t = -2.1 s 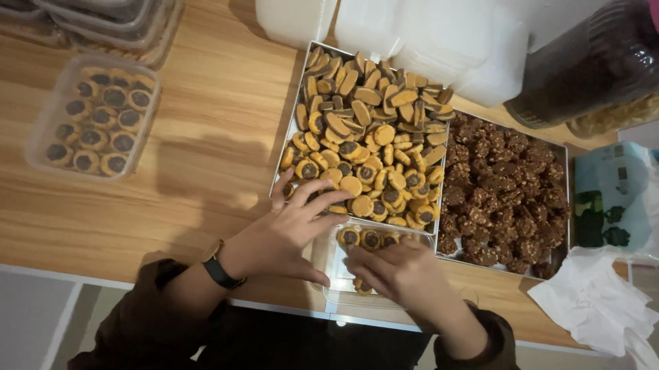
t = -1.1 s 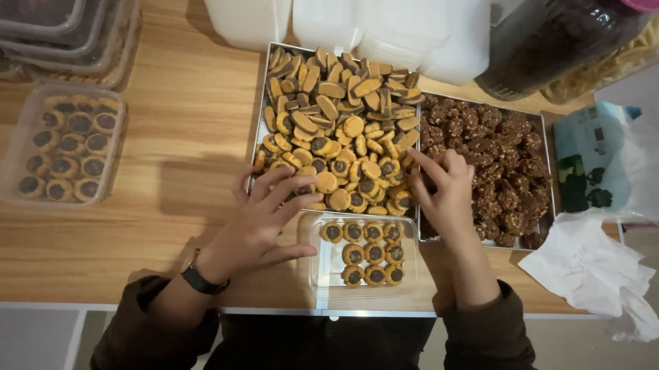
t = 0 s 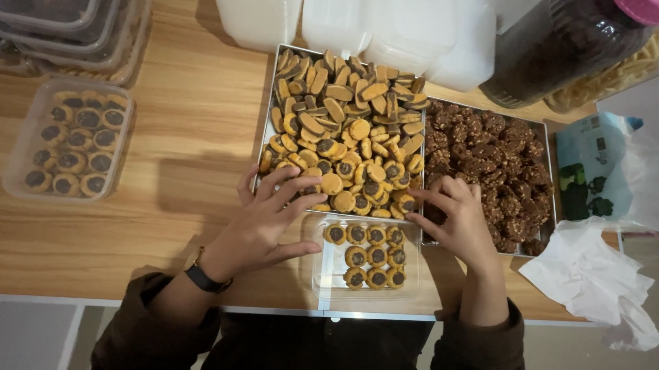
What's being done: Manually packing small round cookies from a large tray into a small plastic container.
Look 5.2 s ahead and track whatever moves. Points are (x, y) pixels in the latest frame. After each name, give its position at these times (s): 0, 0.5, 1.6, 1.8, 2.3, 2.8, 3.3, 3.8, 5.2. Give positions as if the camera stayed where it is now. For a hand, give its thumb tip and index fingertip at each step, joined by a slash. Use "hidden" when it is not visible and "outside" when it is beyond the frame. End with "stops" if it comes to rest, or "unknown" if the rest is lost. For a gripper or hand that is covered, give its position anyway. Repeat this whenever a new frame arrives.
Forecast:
round chocolate-centered cookie: hidden hidden (309, 192) (306, 188) (306, 188) (336, 244) (332, 263) (330, 267) (333, 254)
left hand: (325, 251)/(323, 200) (324, 245)/(319, 193) (291, 198)/(276, 166) (292, 195)/(274, 164) (294, 197)/(277, 167) (296, 199)/(283, 169) (308, 212)/(299, 178) (306, 215)/(304, 180) (320, 272)/(330, 221)
right hand: (410, 217)/(411, 195) (408, 209)/(407, 186) (329, 198)/(326, 194) (316, 193)/(321, 197) (317, 200)/(310, 183) (355, 252)/(346, 245) (338, 275)/(335, 264) (345, 272)/(322, 259) (349, 282)/(337, 264)

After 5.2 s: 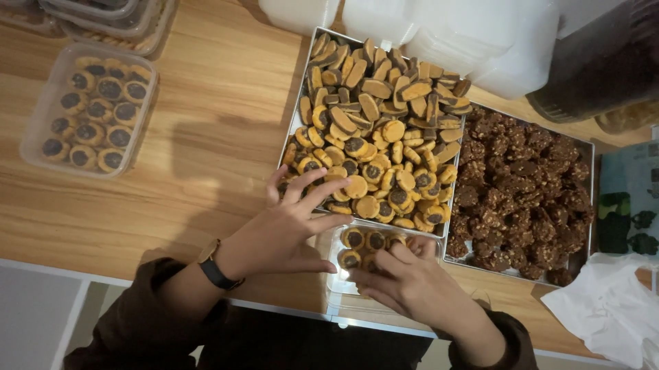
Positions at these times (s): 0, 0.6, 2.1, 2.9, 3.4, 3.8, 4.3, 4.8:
round chocolate-centered cookie: hidden hidden (430, 208) (351, 286) stops
right hand: (363, 292)/(352, 272) (356, 291)/(346, 267) (439, 221)/(435, 199) (351, 300)/(341, 274) (350, 292)/(340, 273) (354, 294)/(342, 277) (363, 292)/(340, 283) (473, 255)/(464, 235)

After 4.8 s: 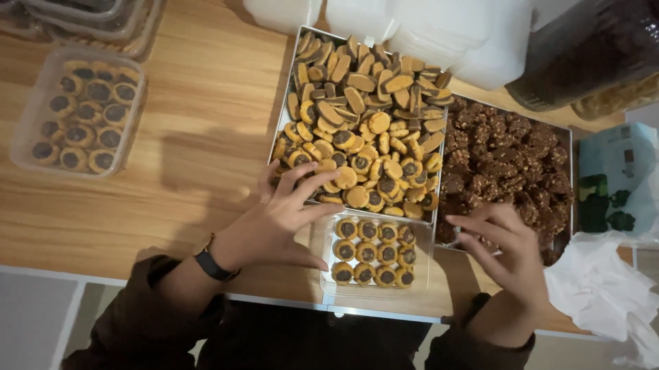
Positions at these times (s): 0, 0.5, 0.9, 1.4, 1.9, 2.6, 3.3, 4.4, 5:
left hand: (330, 273)/(339, 214) (339, 327)/(316, 241) (348, 291)/(319, 241) (350, 292)/(328, 241) (351, 293)/(329, 241) (352, 292)/(329, 240) (350, 291)/(328, 240) (350, 292)/(336, 241) (348, 293)/(331, 238)
right hand: (460, 236)/(451, 217) (417, 317)/(423, 286) (339, 308)/(347, 267) (350, 296)/(357, 250) (347, 282)/(355, 239) (365, 266)/(375, 231) (375, 280)/(372, 262) (361, 269)/(353, 236) (381, 306)/(370, 275)

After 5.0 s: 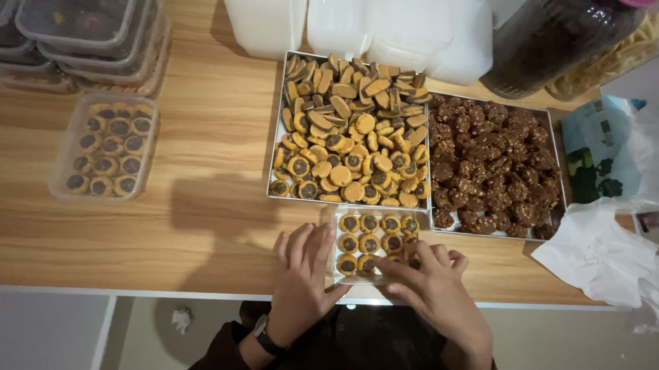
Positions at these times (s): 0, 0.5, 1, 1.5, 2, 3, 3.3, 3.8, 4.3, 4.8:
right hand: (387, 290)/(375, 265) (345, 294)/(341, 266) (401, 255)/(404, 224) (401, 268)/(397, 243) (417, 272)/(417, 251) (414, 246)/(416, 232) (416, 245)/(414, 234) (419, 272)/(422, 273) (420, 255)/(414, 250) (414, 244)/(414, 231)

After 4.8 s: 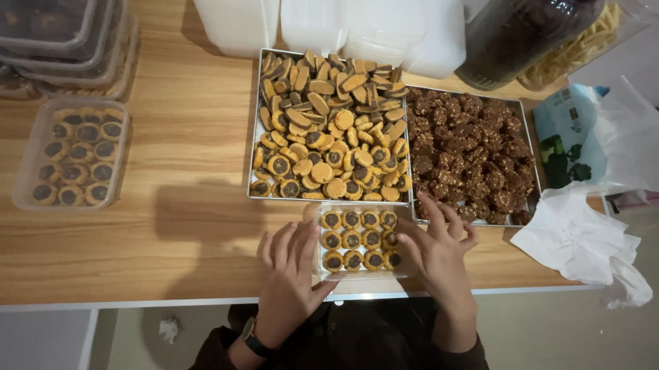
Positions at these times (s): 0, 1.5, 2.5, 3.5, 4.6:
right hand: (398, 238)/(398, 225) (405, 240)/(402, 213) (415, 249)/(407, 243) (404, 259)/(396, 234) (330, 267)/(329, 228)

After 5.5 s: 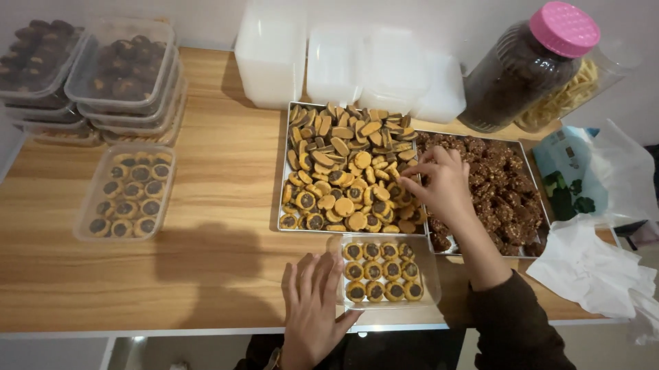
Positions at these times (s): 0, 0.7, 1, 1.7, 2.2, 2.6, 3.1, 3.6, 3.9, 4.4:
round chocolate-centered cookie: (398, 178) (420, 191) (410, 266) (407, 263) (406, 261) (405, 253) (405, 252) (404, 254) (408, 252) (415, 252)
right hand: (398, 181)/(405, 176) (428, 196)/(432, 191) (418, 269)/(418, 264) (411, 276)/(409, 256) (402, 277)/(407, 262) (404, 267)/(405, 242) (403, 266)/(405, 242) (403, 267)/(404, 245) (406, 264)/(410, 242) (416, 264)/(420, 249)

